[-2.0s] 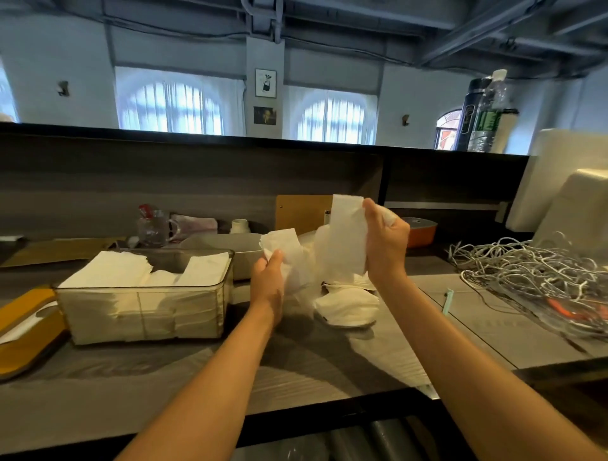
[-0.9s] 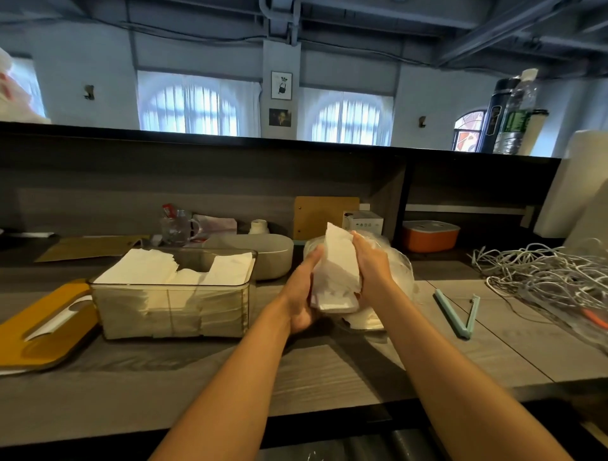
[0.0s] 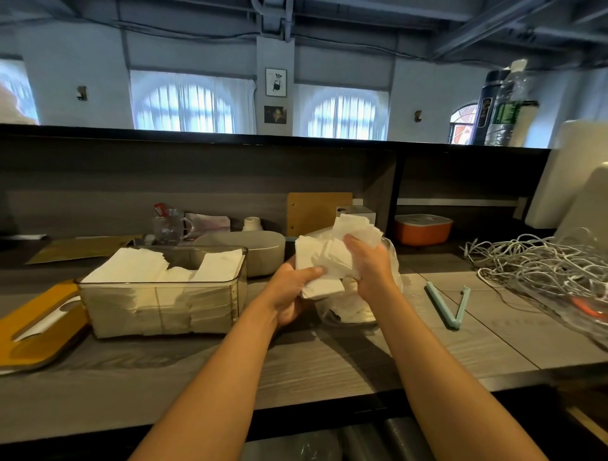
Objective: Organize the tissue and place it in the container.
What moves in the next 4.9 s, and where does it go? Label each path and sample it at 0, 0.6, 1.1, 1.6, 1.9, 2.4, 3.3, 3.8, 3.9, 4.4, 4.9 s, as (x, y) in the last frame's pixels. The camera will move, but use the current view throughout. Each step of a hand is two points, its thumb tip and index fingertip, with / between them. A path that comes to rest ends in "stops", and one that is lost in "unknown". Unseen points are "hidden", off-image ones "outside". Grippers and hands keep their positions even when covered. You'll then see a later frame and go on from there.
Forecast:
stack of white tissues: (333, 255) (321, 263) (322, 271) (313, 273) (304, 297) (298, 312) (299, 323) (299, 324) (300, 324) (307, 327) (295, 256)
left hand: (325, 270)/(322, 261) (304, 242)/(326, 250) (328, 269)/(326, 267) (302, 268)/(286, 254) (290, 284)/(268, 265) (266, 280)/(270, 283) (274, 288)/(277, 275) (283, 296)/(287, 275) (286, 291)/(291, 277) (313, 314)/(310, 305) (298, 256)/(281, 244)
right hand: (343, 236)/(355, 237) (326, 242)/(324, 236) (318, 239)/(320, 243) (326, 253)/(336, 240) (320, 274)/(323, 264) (320, 281)/(321, 280) (311, 282)/(316, 273) (314, 285)/(312, 278) (320, 288)/(316, 282) (339, 264)/(330, 272) (306, 243)/(310, 249)

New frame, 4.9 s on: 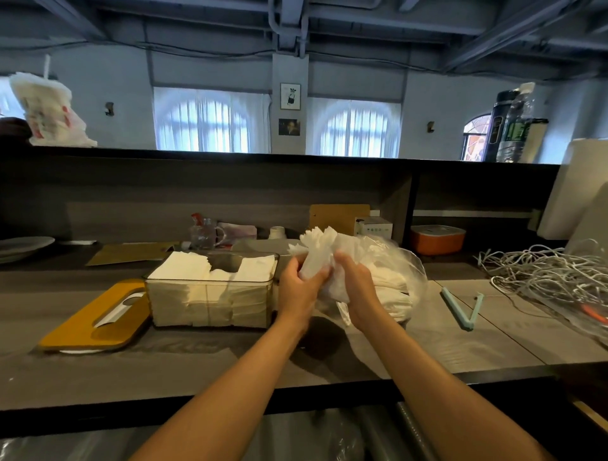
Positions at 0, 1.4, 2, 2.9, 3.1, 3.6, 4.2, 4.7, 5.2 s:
stack of white tissues: (325, 261) (317, 281) (318, 279) (321, 282) (321, 281) (330, 279) (325, 291) (332, 288) (322, 308)
left hand: (329, 261)/(313, 251) (311, 276)/(308, 273) (308, 272)/(310, 268) (301, 261)/(310, 267) (305, 262)/(309, 268) (291, 261)/(320, 268) (335, 288)/(341, 285) (330, 293)/(318, 273) (306, 298)/(294, 277)
right hand: (335, 250)/(337, 256) (322, 273)/(330, 269) (332, 271)/(330, 272) (335, 273)/(344, 270) (331, 267)/(338, 261) (334, 264)/(340, 264) (336, 258)/(326, 268) (336, 270)/(351, 253) (336, 286)/(335, 287)

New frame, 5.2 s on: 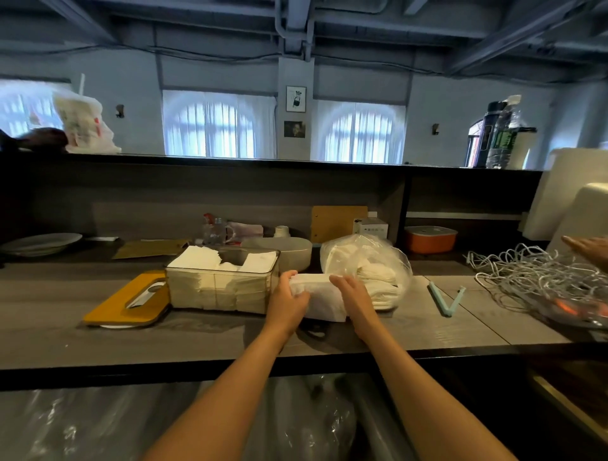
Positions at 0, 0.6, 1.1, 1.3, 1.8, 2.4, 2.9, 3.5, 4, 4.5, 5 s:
stack of white tissues: (319, 296) (313, 305) (314, 307) (314, 308) (317, 312) (312, 307) (315, 297) (315, 285) (300, 292) (310, 298) (313, 309)
left hand: (306, 286)/(296, 269) (295, 274)/(295, 272) (291, 278)/(295, 272) (292, 279)/(298, 271) (304, 275)/(310, 282) (306, 308)/(312, 294) (322, 291)/(311, 297) (309, 270)/(310, 283) (299, 275)/(294, 278) (306, 295)/(294, 281) (293, 283)/(297, 292)
right hand: (332, 277)/(332, 278) (324, 275)/(329, 272) (328, 278)/(329, 274) (326, 278)/(323, 280) (329, 279)/(321, 284) (330, 272)/(319, 278) (344, 263)/(327, 268) (333, 266)/(314, 270) (304, 300)/(295, 283) (319, 295)/(330, 273) (316, 279)/(320, 278)

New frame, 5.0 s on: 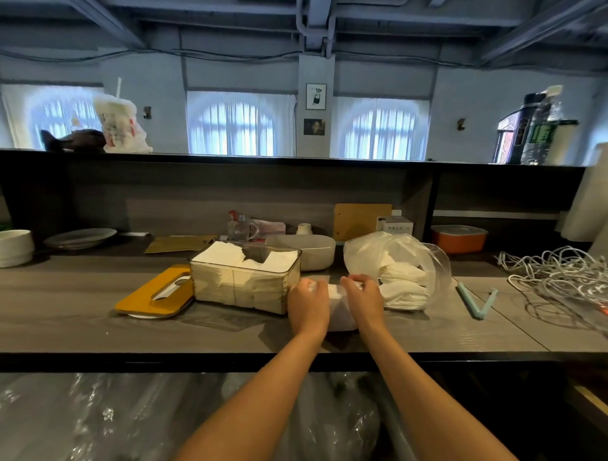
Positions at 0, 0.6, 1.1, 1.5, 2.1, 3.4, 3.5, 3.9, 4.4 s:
stack of white tissues: (338, 307) (328, 295) (270, 244) (235, 229) (253, 247) (268, 265) stops
left hand: (319, 280)/(323, 289) (299, 256)/(309, 280) (261, 238)/(260, 242) (229, 229)/(229, 230) (201, 229)/(201, 241) (263, 221)/(270, 244) (264, 223)/(271, 242) (260, 221)/(267, 242) (259, 218)/(261, 240)
right hand: (342, 277)/(346, 276) (344, 258)/(330, 268) (271, 225)/(283, 232) (236, 211)/(235, 232) (255, 239)/(254, 245) (277, 248)/(279, 256) (277, 245)/(276, 253) (276, 252)/(277, 255) (280, 223)/(280, 239)

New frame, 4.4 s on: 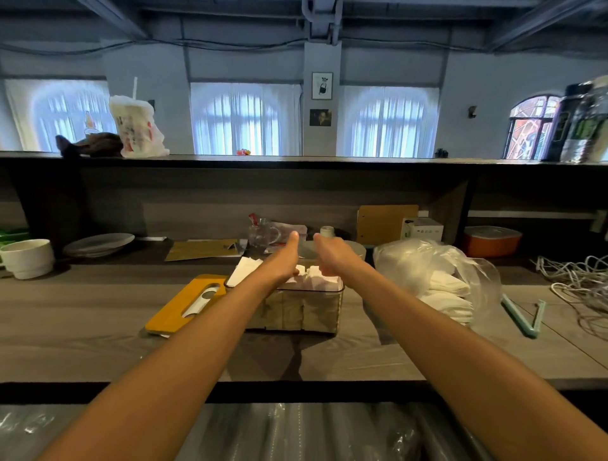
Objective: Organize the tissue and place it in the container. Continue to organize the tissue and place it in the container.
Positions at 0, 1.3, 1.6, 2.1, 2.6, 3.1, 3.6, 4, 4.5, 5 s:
stack of white tissues: (306, 277) (286, 275) stops
stack of white tissues: hidden (430, 306) (433, 310) (453, 272) (416, 281) (411, 285) (400, 288) (404, 285) (403, 283) (398, 286)
left hand: (294, 230)/(292, 251) (422, 266)/(430, 276) (416, 264)/(422, 279) (411, 264)/(428, 278) (406, 268)/(415, 274) (408, 277)/(423, 282) (398, 274)/(415, 279) (402, 269)/(419, 274) (389, 260)/(414, 268) (375, 260)/(405, 269)
right hand: (316, 236)/(315, 251) (427, 310)/(418, 296) (425, 309)/(427, 300) (443, 266)/(441, 270) (426, 261)/(412, 275) (449, 276)/(440, 284) (442, 309)/(442, 304) (455, 286)/(460, 302) (466, 236)/(467, 240) (404, 265)/(391, 273)

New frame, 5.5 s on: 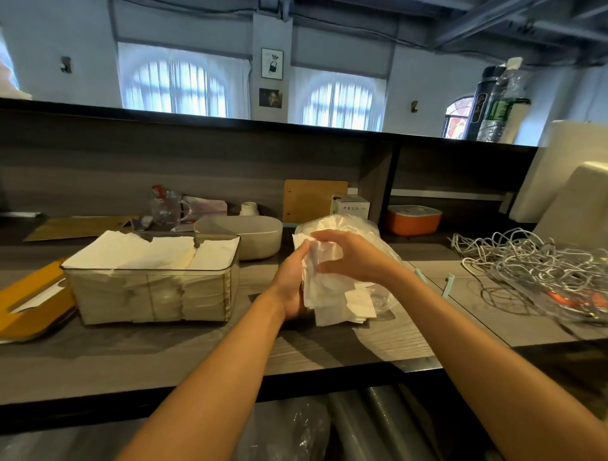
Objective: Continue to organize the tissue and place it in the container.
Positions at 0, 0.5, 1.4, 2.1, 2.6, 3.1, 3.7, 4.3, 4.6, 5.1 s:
stack of white tissues: (325, 278) (325, 278) (329, 269) (321, 267) (327, 263) (318, 266) (299, 252) (298, 253) (317, 275) (297, 295)
left hand: (309, 239)/(335, 250) (299, 236)/(333, 246) (316, 252)/(335, 258) (303, 238)/(330, 248) (308, 248)/(323, 254) (314, 251)/(329, 253) (291, 243)/(301, 242) (300, 249)/(310, 249) (320, 271)/(332, 268) (286, 279)/(280, 270)
right hand: (315, 265)/(311, 232) (317, 265)/(320, 257) (334, 233)/(345, 217) (324, 247)/(322, 253) (344, 225)/(343, 225) (327, 245)/(320, 252) (339, 243)/(333, 246) (317, 250)/(306, 251) (314, 259)/(320, 246) (305, 289)/(317, 265)

